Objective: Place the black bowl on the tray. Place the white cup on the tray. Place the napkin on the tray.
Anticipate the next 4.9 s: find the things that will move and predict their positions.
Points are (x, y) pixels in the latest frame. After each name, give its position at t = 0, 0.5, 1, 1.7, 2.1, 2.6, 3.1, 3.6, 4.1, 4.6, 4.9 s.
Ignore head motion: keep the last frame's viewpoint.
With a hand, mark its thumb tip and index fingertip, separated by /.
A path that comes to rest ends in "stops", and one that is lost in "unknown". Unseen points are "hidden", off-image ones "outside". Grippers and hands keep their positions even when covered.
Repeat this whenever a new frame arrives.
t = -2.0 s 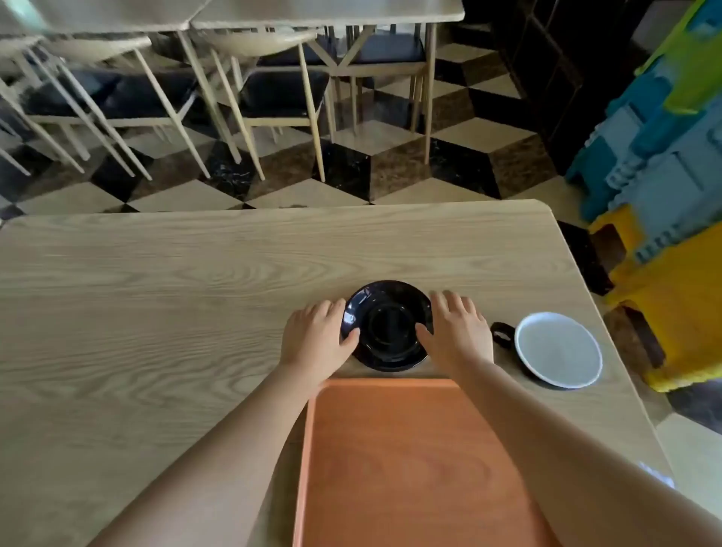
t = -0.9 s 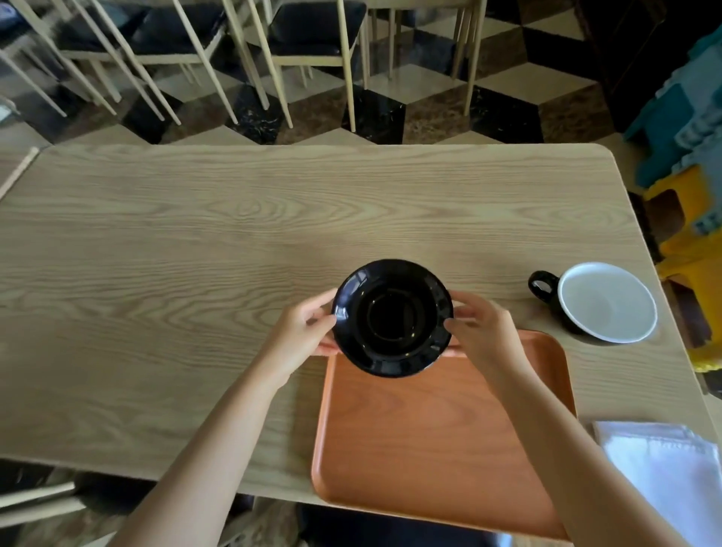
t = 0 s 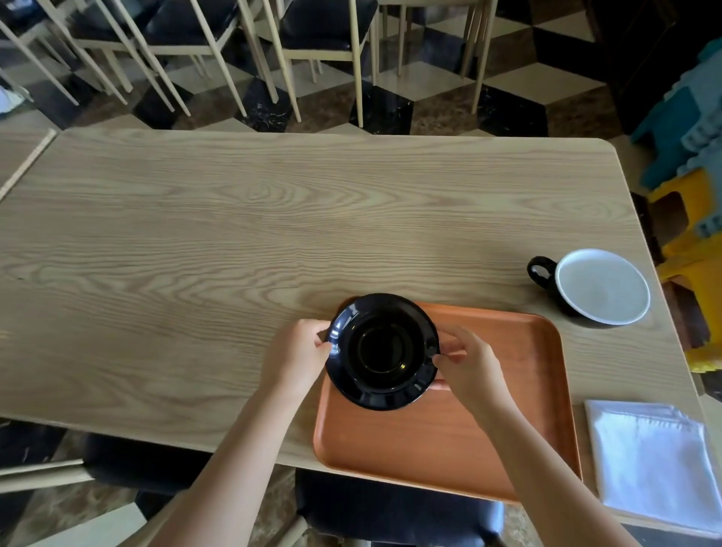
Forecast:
white cup with black handle: (600, 288) (600, 288) (600, 288) (596, 289) (589, 292) (534, 343) (531, 332) stops
folded white napkin: (652, 462) (652, 462) (652, 462) (652, 462) (652, 462) (652, 462) (652, 462) (652, 462) (652, 462) (664, 465) (671, 471)
left hand: (327, 341)/(337, 319) (325, 344)/(323, 336) (459, 328)/(454, 302) (572, 322)/(571, 257) (561, 331)/(553, 256) (517, 386)/(495, 305) (517, 374)/(491, 300) (548, 382)/(528, 326) (665, 516)/(608, 438) (646, 480)/(652, 500) (635, 468)/(644, 468)
right hand: (439, 359)/(425, 326) (436, 359)/(424, 330) (528, 349)/(526, 319) (593, 325)/(643, 264) (587, 331)/(626, 265) (544, 386)/(559, 308) (543, 372)/(558, 294) (566, 385)/(578, 318) (642, 500)/(654, 447) (649, 504)/(660, 457) (668, 489)/(700, 443)

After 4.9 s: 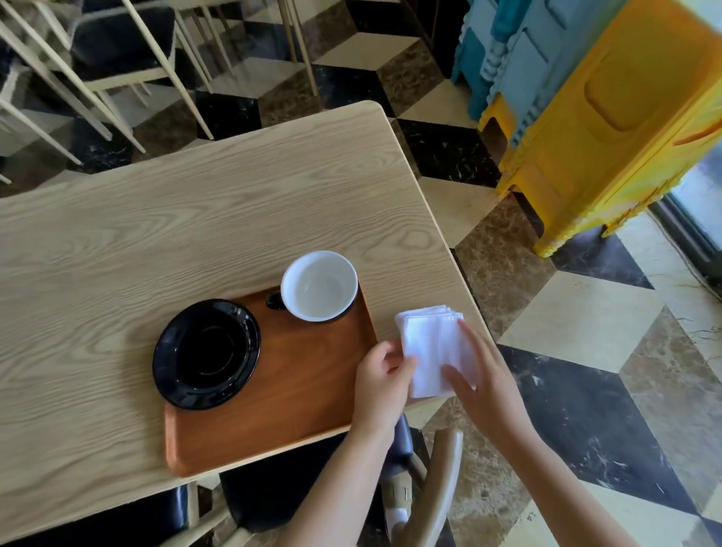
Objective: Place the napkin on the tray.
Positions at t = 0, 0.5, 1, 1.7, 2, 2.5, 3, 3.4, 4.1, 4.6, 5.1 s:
black saucer-like bowl: (206, 353) (206, 353) (206, 353) (206, 353) (206, 353) (206, 353) (210, 357) (215, 369) (213, 376) stops
folded white napkin: (438, 351) (356, 383) (334, 377) (332, 379) (325, 380) (331, 380) stops
left hand: (411, 360)/(416, 357) (322, 396)/(306, 367) (322, 410)/(318, 378) (319, 416)/(317, 371) (312, 413)/(307, 367) (182, 413)/(177, 387) (182, 425)/(177, 407) (181, 439)/(176, 422) (186, 431)/(176, 403) (300, 291)/(280, 261) (280, 291)/(283, 271)
right hand: (444, 364)/(456, 321) (400, 368)/(399, 343) (372, 388)/(356, 353) (363, 393)/(357, 359) (343, 390)/(345, 358) (263, 390)/(248, 364) (257, 400)/(246, 383) (255, 415)/(248, 400) (251, 403)/(249, 391) (354, 279)/(360, 248) (356, 285)/(343, 272)

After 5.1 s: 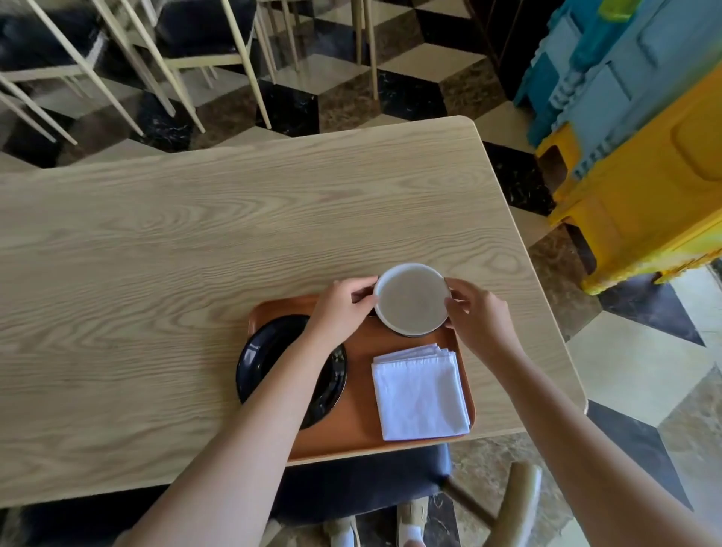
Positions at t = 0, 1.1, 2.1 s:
white cup with black handle: (412, 299) (392, 308) (392, 308)
folded white napkin: (420, 392) (420, 392) (398, 394)
left hand: (374, 296)/(376, 275) (403, 405)/(404, 372) (393, 428)/(386, 386)
right hand: (452, 302)/(438, 287) (445, 390)/(445, 355) (421, 421)/(419, 383)

